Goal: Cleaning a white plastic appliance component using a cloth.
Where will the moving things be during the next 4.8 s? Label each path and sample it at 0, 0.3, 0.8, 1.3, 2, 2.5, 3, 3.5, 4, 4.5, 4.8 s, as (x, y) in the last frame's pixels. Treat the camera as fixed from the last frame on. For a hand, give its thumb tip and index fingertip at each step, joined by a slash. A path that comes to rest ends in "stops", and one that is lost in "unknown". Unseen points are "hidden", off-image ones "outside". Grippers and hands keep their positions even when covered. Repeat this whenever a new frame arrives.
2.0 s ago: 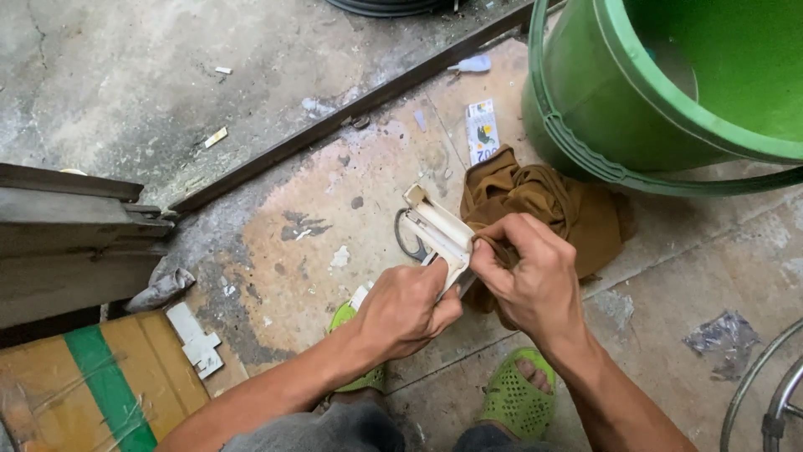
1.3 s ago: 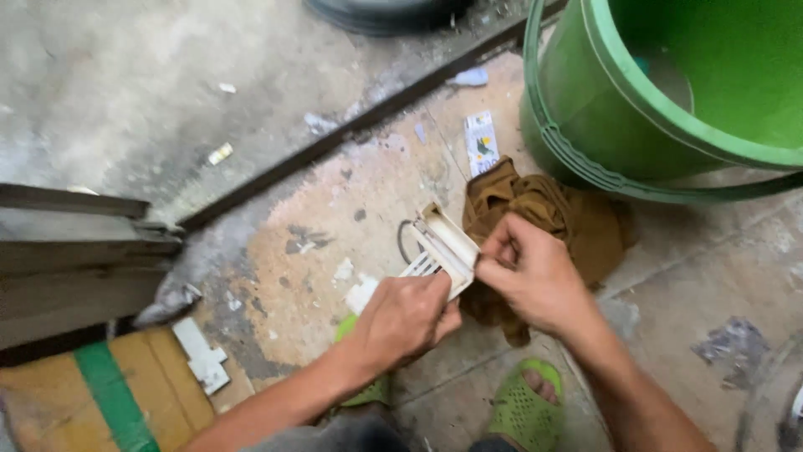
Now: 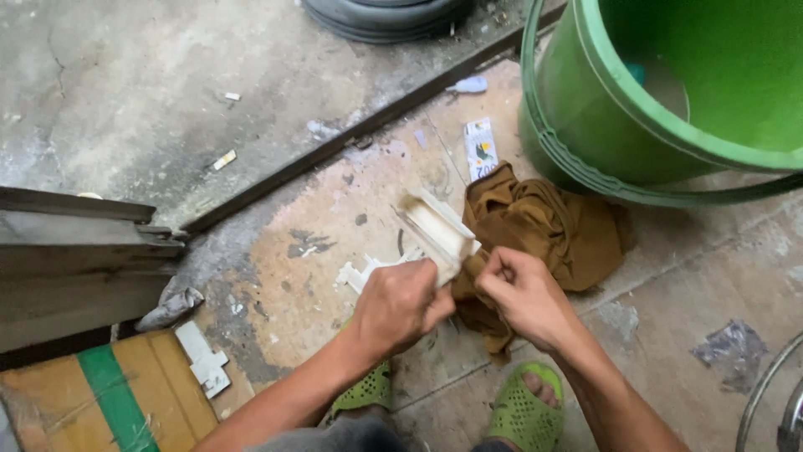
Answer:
white plastic appliance component: (429, 244) (426, 245) (437, 258) (435, 256) (442, 261) (425, 257) (428, 244) (406, 242) (345, 183) (477, 167) (434, 161)
brown cloth: (542, 235) (532, 235) (532, 208) (541, 229) (552, 230) (540, 230) (525, 226) (616, 266) stops
left hand: (452, 282)/(426, 291) (419, 245)/(418, 262) (427, 255)/(445, 263) (429, 244)/(442, 268) (434, 255)/(443, 287) (394, 220)/(423, 246) (399, 221)/(426, 246) (387, 219)/(400, 217) (345, 214)/(349, 187) (452, 158)/(459, 150) (413, 142)/(422, 135)
right hand: (487, 280)/(486, 285) (518, 260)/(518, 254) (480, 242)/(489, 217) (449, 255)/(452, 246) (451, 260)/(453, 256) (469, 280)/(469, 275) (423, 297)/(419, 287) (403, 410)/(433, 404) (372, 263)/(399, 255) (479, 290)/(472, 260) (495, 264)/(493, 245)

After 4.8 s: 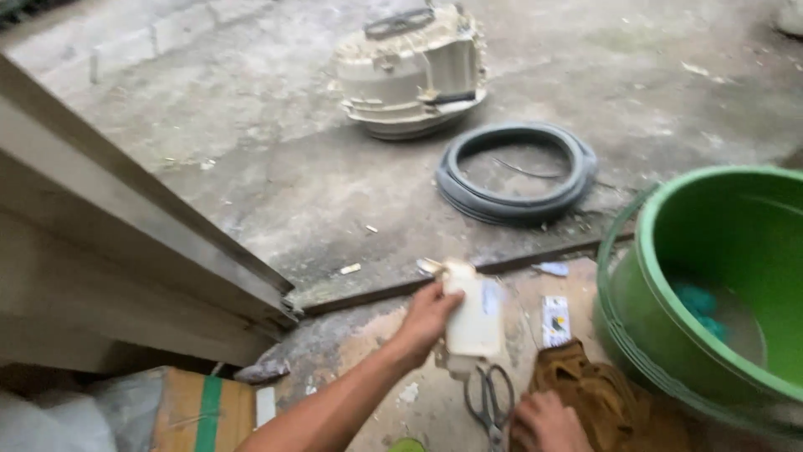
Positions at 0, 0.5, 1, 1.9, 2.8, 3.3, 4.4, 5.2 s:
white plastic appliance component: (470, 314) (444, 276) (449, 289) (477, 350) (479, 346) (483, 341) (472, 338) (468, 366)
brown cloth: (600, 404) (528, 391) (490, 393) (523, 374) (524, 375) (519, 357) (502, 366) (521, 378)
left hand: (457, 296)/(463, 293) (431, 294)/(436, 259) (429, 284)/(440, 268) (473, 343)/(483, 359) (469, 330)/(477, 366) (466, 335)/(485, 362) (492, 372)/(492, 367) (492, 404)/(493, 403)
right hand: (518, 431)/(516, 409) (525, 437)/(533, 412) (568, 428)/(570, 414) (484, 371)/(485, 364) (489, 369)/(490, 365) (477, 378)/(476, 365) (508, 372)/(512, 365) (501, 348)/(533, 360)

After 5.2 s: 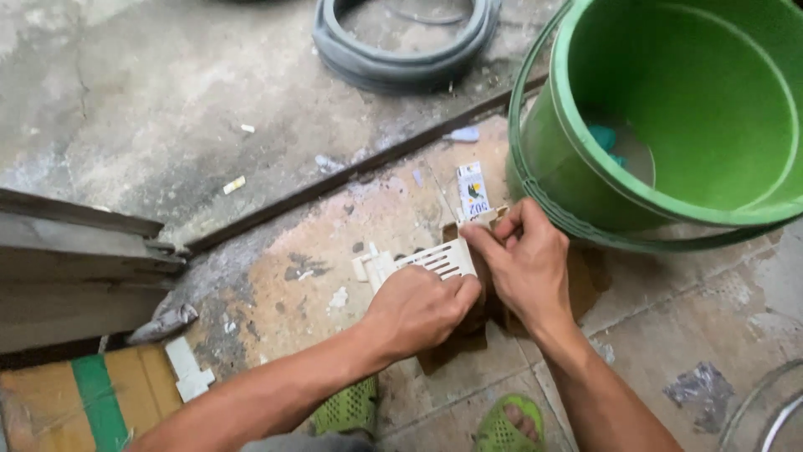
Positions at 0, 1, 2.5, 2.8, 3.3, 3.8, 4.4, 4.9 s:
white plastic appliance component: (429, 261) (401, 231) (421, 213) (443, 228) (456, 239) (435, 228) (441, 241) (402, 222)
brown cloth: (504, 296) (480, 292) (504, 290) (496, 300) (495, 304) (503, 297) (502, 304) (487, 296)
left hand: (457, 296)/(458, 294) (412, 256)/(420, 251) (443, 285)/(432, 224) (453, 299)/(440, 228) (456, 296)/(431, 238) (452, 285)/(420, 235) (446, 306)/(429, 234) (420, 289)/(414, 240)
right hand: (464, 237)/(498, 245) (525, 243)/(543, 254) (463, 276)/(466, 268) (475, 267)/(482, 254) (470, 274)/(476, 262) (462, 284)/(461, 277) (473, 254)/(478, 252) (474, 250)/(478, 244)

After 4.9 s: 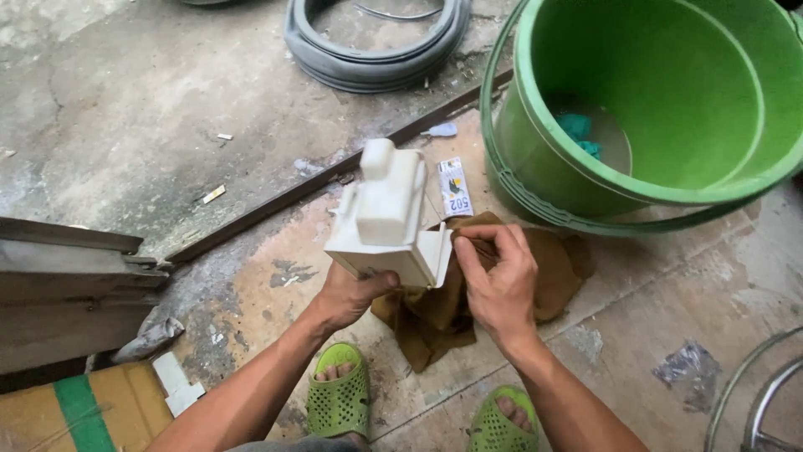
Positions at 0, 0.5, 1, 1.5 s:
white plastic appliance component: (385, 218) (361, 195) (389, 218) (386, 210)
brown cloth: (474, 289) (462, 288) (464, 296) (458, 294)
left hand: (406, 286)/(400, 236) (370, 243)/(379, 216) (367, 249)/(388, 231) (371, 241)/(387, 227)
right hand: (459, 243)/(463, 236) (473, 251)/(473, 241) (446, 274)/(443, 246) (475, 262)/(479, 233)

